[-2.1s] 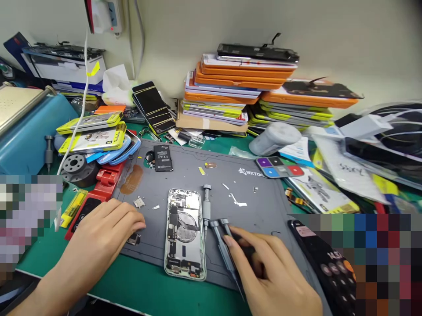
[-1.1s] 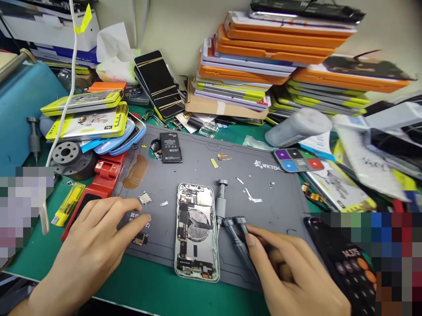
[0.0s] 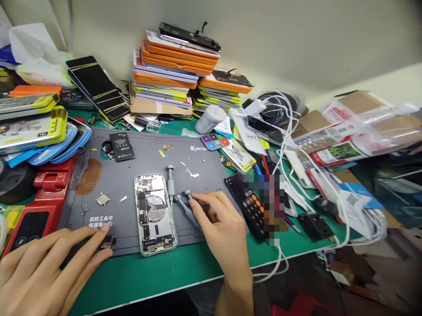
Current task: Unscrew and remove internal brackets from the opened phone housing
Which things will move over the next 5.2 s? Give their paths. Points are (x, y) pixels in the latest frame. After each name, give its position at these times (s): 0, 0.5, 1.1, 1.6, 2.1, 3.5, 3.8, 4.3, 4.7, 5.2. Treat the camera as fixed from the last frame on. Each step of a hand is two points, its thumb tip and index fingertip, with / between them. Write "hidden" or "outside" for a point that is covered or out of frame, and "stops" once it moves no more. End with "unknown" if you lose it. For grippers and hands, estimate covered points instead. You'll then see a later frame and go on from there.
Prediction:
dark gray precision screwdriver: (196, 203) (231, 210) (227, 205) (225, 205) (228, 203) (225, 208) (228, 214) (199, 213) (217, 198) (202, 209)
small black phone speaker module: hidden hidden (135, 242) (166, 241) (167, 240) (164, 240) (166, 241) (163, 238) stops
right hand: (193, 199)/(191, 199) (234, 204)/(245, 208) (223, 204)/(238, 202) (222, 205)/(245, 191) (225, 205)/(246, 189) (221, 209)/(240, 190) (208, 214)/(238, 195) (197, 216)/(216, 187) (212, 198)/(202, 182) (195, 210)/(191, 209)

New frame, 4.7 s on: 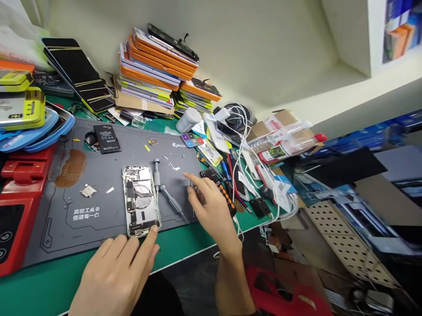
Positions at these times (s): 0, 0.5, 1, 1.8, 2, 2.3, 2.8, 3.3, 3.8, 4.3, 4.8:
dark gray precision screwdriver: (195, 188) (184, 197) (203, 201) (185, 193) (182, 191) stops
light gray precision screwdriver: (157, 176) (157, 176) (157, 176) (157, 176) (158, 179) (148, 194) (142, 198) (190, 219) stops
left hand: (152, 246)/(156, 226) (151, 247)/(156, 228) (151, 248)/(156, 228) (148, 255)/(152, 233) (147, 255)/(151, 234) (146, 254)/(151, 236) (146, 256)/(149, 237) (151, 254)/(154, 232) (151, 248)/(156, 232) stops
right hand: (191, 188)/(184, 174) (179, 198)/(175, 198) (197, 201)/(203, 183) (144, 174)/(156, 180) (151, 173)/(157, 174) (142, 198)/(144, 187) (143, 202)/(145, 177) (191, 218)/(214, 191) (185, 224)/(204, 196) stops

